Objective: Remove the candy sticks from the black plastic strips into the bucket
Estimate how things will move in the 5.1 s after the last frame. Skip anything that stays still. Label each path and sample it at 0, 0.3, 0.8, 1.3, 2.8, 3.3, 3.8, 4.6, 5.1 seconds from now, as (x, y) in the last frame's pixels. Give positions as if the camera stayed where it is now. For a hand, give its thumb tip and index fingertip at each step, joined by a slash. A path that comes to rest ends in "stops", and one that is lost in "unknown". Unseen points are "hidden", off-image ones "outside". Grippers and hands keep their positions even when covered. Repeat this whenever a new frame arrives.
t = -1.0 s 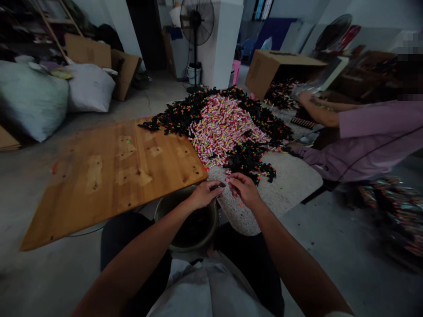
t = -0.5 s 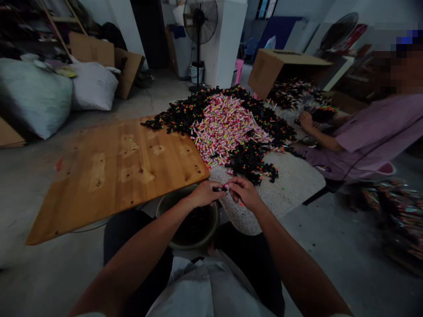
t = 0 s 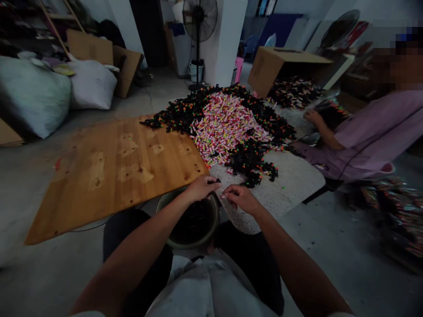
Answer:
black plastic toy piece: (215, 181) (218, 188) (218, 188) (215, 195) hidden hidden hidden hidden hidden
pink and white candy stick: (223, 195) (227, 184) (226, 188) (222, 196) hidden hidden hidden hidden hidden
black plastic toy piece: hidden hidden hidden hidden (197, 177) (194, 176) (200, 179) (202, 187) (201, 189)
pink and white candy stick: hidden hidden hidden hidden hidden hidden (210, 173) (211, 183) (209, 184)
left hand: (225, 187)/(220, 193) (226, 192)/(224, 195) (225, 194)/(223, 196) (222, 201)/(219, 203) (201, 171)/(200, 175) (202, 173)/(199, 175) (211, 180)/(208, 184) (211, 194)/(210, 195) (210, 196)/(208, 195)
right hand: (226, 193)/(226, 195) (229, 184)/(227, 182) (226, 188)/(224, 187) (224, 196)/(220, 194) (215, 166)/(211, 164) (213, 168)/(213, 167) (209, 172)/(207, 171) (209, 184)/(207, 184) (209, 182)/(207, 185)

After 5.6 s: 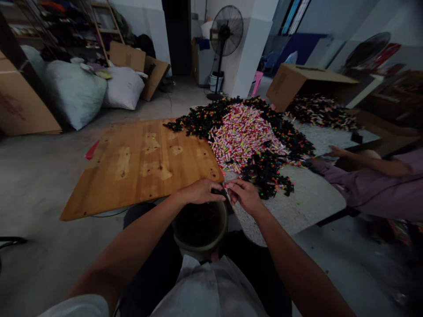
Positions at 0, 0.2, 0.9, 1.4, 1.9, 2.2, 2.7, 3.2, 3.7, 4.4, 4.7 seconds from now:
black plastic toy piece: (218, 192) (217, 191) (218, 193) (213, 201) hidden hidden hidden hidden hidden hidden hidden
pink and white candy stick: (227, 188) (226, 188) (227, 190) (222, 202) hidden hidden hidden hidden hidden hidden hidden
black plastic toy piece: hidden hidden hidden hidden (245, 182) (232, 188) (211, 187) (215, 187) (219, 186) stops
left hand: (225, 199)/(222, 199) (224, 200)/(223, 199) (225, 202)/(221, 200) (218, 209)/(216, 206) (221, 200)/(222, 196) (225, 195)/(232, 182) (218, 183)/(220, 185) (222, 186)/(221, 186) (225, 189)/(224, 191) (226, 194)/(227, 197) (226, 192)/(226, 197)
right hand: (228, 185)/(224, 188) (226, 188)/(223, 190) (227, 189)/(224, 191) (222, 201)/(221, 204) (243, 178)/(247, 175) (228, 195)/(226, 192) (238, 175)/(237, 175) (225, 183)/(222, 182) (229, 187)/(224, 187) (231, 184)/(231, 189) (229, 178)/(226, 184)

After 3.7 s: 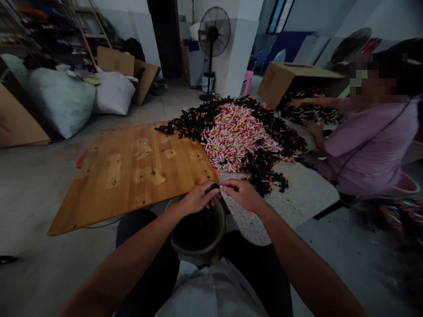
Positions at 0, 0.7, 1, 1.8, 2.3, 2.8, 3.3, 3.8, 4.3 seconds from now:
black plastic toy piece: hidden hidden hidden (242, 185) (237, 187) (235, 190) (218, 184) (220, 186) (222, 193)
left hand: (219, 191)/(219, 193) (220, 196)/(221, 199) (220, 194)/(221, 199) (211, 213)/(212, 209) (225, 199)/(228, 190) (227, 191)/(229, 176) (222, 192)/(222, 187) (224, 192)/(222, 193) (225, 199)/(224, 200)
right hand: (222, 188)/(218, 189) (224, 186)/(225, 191) (222, 179)/(220, 185) (239, 181)/(241, 182) (238, 190)/(240, 186) (240, 189)/(235, 189) (235, 188)/(230, 183) (231, 179)/(231, 174) (236, 177)/(235, 176)

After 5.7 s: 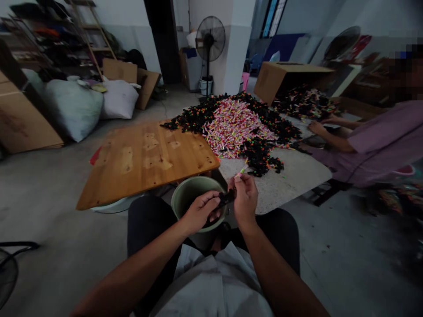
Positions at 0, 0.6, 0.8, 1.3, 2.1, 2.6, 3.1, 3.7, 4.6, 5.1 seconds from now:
black plastic toy piece: (225, 199) (183, 189) (176, 192) hidden hidden hidden hidden hidden hidden hidden
pink and white candy stick: (241, 173) (203, 181) (190, 190) hidden hidden hidden hidden hidden hidden hidden
black plastic toy piece: hidden hidden hidden hidden hidden (250, 168) (233, 169) (216, 164) stops
pink and white candy stick: hidden hidden hidden hidden hidden (263, 206) (243, 176) (229, 174) (230, 177) (234, 183)
left hand: (222, 199)/(226, 199) (179, 191)/(182, 184) (172, 194)/(176, 188) (197, 215)/(197, 212) (230, 178)/(232, 176) (249, 175)/(248, 173) (241, 177)/(237, 177) (227, 168)/(226, 176) stops
right hand: (238, 176)/(238, 177) (199, 182)/(201, 181) (182, 187)/(185, 189) unknown

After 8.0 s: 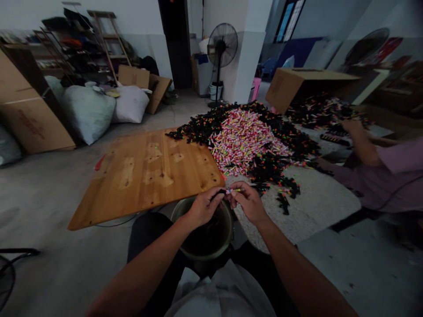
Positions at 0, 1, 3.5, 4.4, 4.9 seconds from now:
pink and white candy stick: (233, 191) (238, 200) hidden hidden hidden
black plastic toy piece: hidden hidden (254, 197) (255, 191) (239, 180)
left hand: (225, 196)/(229, 193) (229, 203)/(233, 202) (226, 218)/(229, 217) (254, 199)/(250, 192) (243, 181)/(240, 183)
right hand: (231, 191)/(230, 190) (237, 202)/(235, 199) (256, 180)/(251, 181) (278, 192)/(280, 192) (256, 201)/(254, 200)

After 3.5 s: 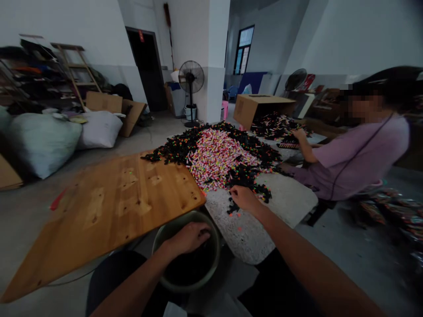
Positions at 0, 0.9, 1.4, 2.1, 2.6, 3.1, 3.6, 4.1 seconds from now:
black plastic toy piece: (233, 208) (235, 201) (217, 194) (217, 194) (216, 195) (211, 197) (205, 216) hidden
pink and white candy stick: hidden hidden (232, 211) (228, 210) (226, 211) (223, 209) hidden hidden
black plastic toy piece: hidden hidden (258, 205) (258, 205) (258, 205) (258, 205) (253, 209) (214, 208)
left hand: (209, 235)/(213, 234) (235, 210)/(231, 204) (221, 194)/(219, 196) (222, 194)/(223, 197) (220, 193)/(220, 198) (219, 197)/(220, 203) (210, 218)/(210, 215) (214, 214)/(218, 211)
right hand: (233, 191)/(229, 193) (253, 199)/(255, 199) (235, 212)/(233, 210) (231, 213)/(230, 211) (227, 216)/(226, 211) (227, 214)/(224, 208) (257, 214)/(260, 215) (221, 202)/(219, 204)

